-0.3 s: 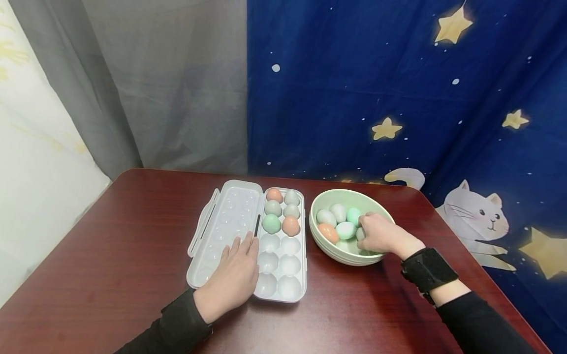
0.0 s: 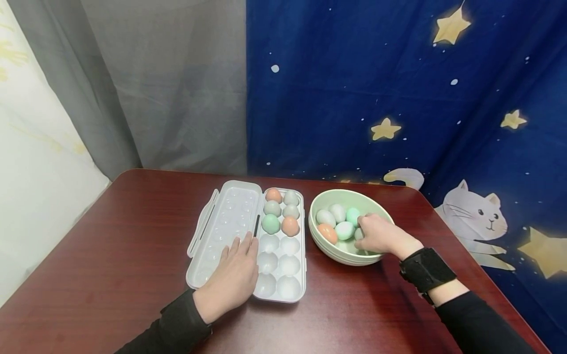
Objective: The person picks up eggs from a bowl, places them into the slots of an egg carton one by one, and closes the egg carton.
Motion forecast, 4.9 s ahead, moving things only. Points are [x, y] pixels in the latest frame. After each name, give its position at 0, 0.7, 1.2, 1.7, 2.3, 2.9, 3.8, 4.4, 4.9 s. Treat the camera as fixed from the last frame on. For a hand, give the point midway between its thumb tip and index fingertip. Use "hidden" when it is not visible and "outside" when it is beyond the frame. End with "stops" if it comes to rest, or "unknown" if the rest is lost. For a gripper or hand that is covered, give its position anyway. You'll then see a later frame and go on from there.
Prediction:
grey egg: [361, 235] [361, 235] [361, 229] [350, 216] [328, 210] [288, 233] [268, 241] [265, 242] [261, 239]
right hand: [364, 239] [364, 239] [364, 231] [353, 219] [328, 212] [288, 233] [274, 244] [271, 245] [267, 242]

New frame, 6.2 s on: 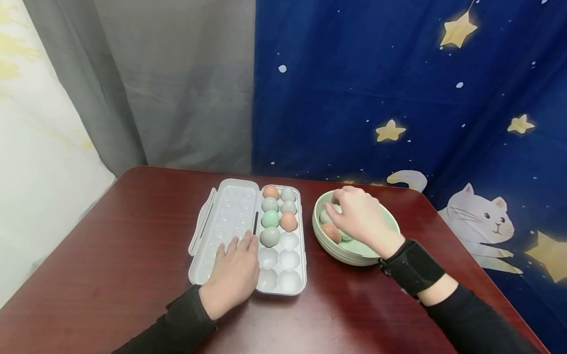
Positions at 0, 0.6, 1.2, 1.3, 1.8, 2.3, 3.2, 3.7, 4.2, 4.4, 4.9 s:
mint green egg: [346, 235] [346, 235] [346, 235] [346, 235] [344, 232] [345, 234] [350, 231] [351, 231] [351, 231] [351, 230] [347, 217]
right hand: [335, 206] [360, 222] [354, 227] [355, 227] [353, 233] [352, 235] [356, 236] [358, 235] [358, 235] [358, 235] [348, 222]

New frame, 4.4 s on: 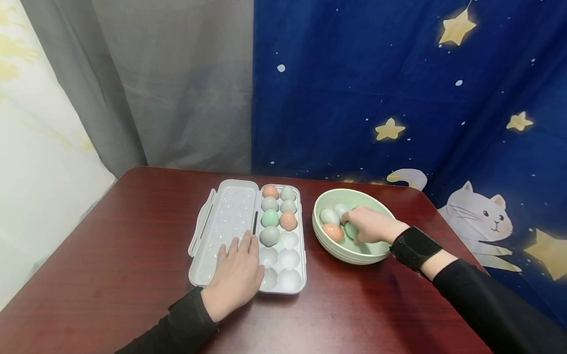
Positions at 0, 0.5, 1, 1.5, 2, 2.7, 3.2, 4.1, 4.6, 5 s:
mint green egg: [351, 230] [347, 218] [342, 212] [345, 206] [349, 205] [325, 208] [299, 226] [289, 236] stops
right hand: [357, 234] [348, 222] [341, 214] [344, 208] [347, 207] [323, 210] [298, 228] [292, 236] stops

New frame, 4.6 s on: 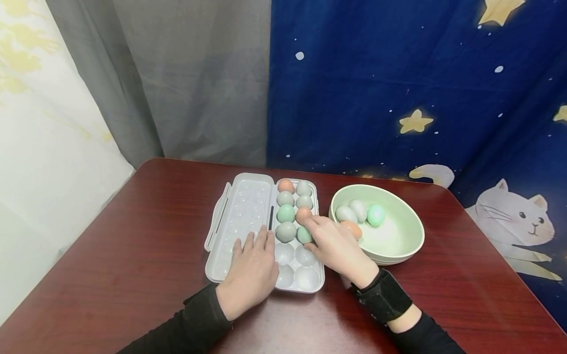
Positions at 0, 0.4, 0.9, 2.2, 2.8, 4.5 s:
right hand: [308, 235] [307, 236] [307, 235] [340, 207] [352, 224] [352, 230]

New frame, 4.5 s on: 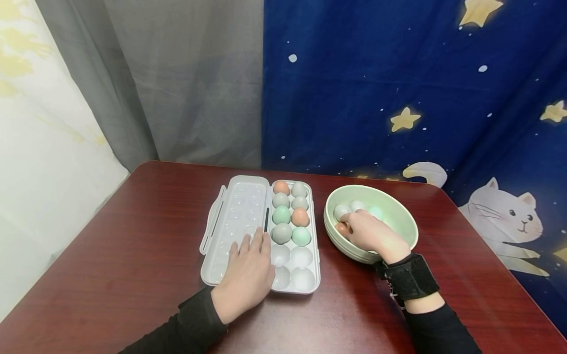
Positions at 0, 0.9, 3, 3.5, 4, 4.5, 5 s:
brown egg: [343, 229] [344, 223] [332, 211] [305, 229] [288, 246] [285, 249] [280, 254]
right hand: [347, 230] [357, 227] [334, 213] [306, 229] [292, 249] [290, 255] [287, 257]

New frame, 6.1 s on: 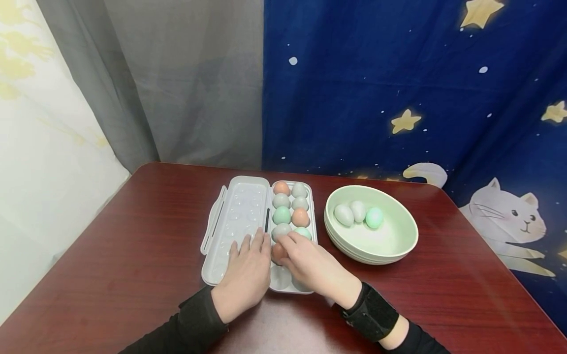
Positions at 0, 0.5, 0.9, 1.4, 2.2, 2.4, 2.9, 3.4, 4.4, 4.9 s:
pale grey egg: [343, 215] [343, 215] [343, 215] [343, 215] [343, 214] [342, 214] [340, 216] [335, 214] [345, 205] [347, 198]
right hand: [284, 255] [284, 257] [285, 253] [339, 230] [361, 220] [356, 219] [348, 218] [345, 216] [353, 209] [353, 201]

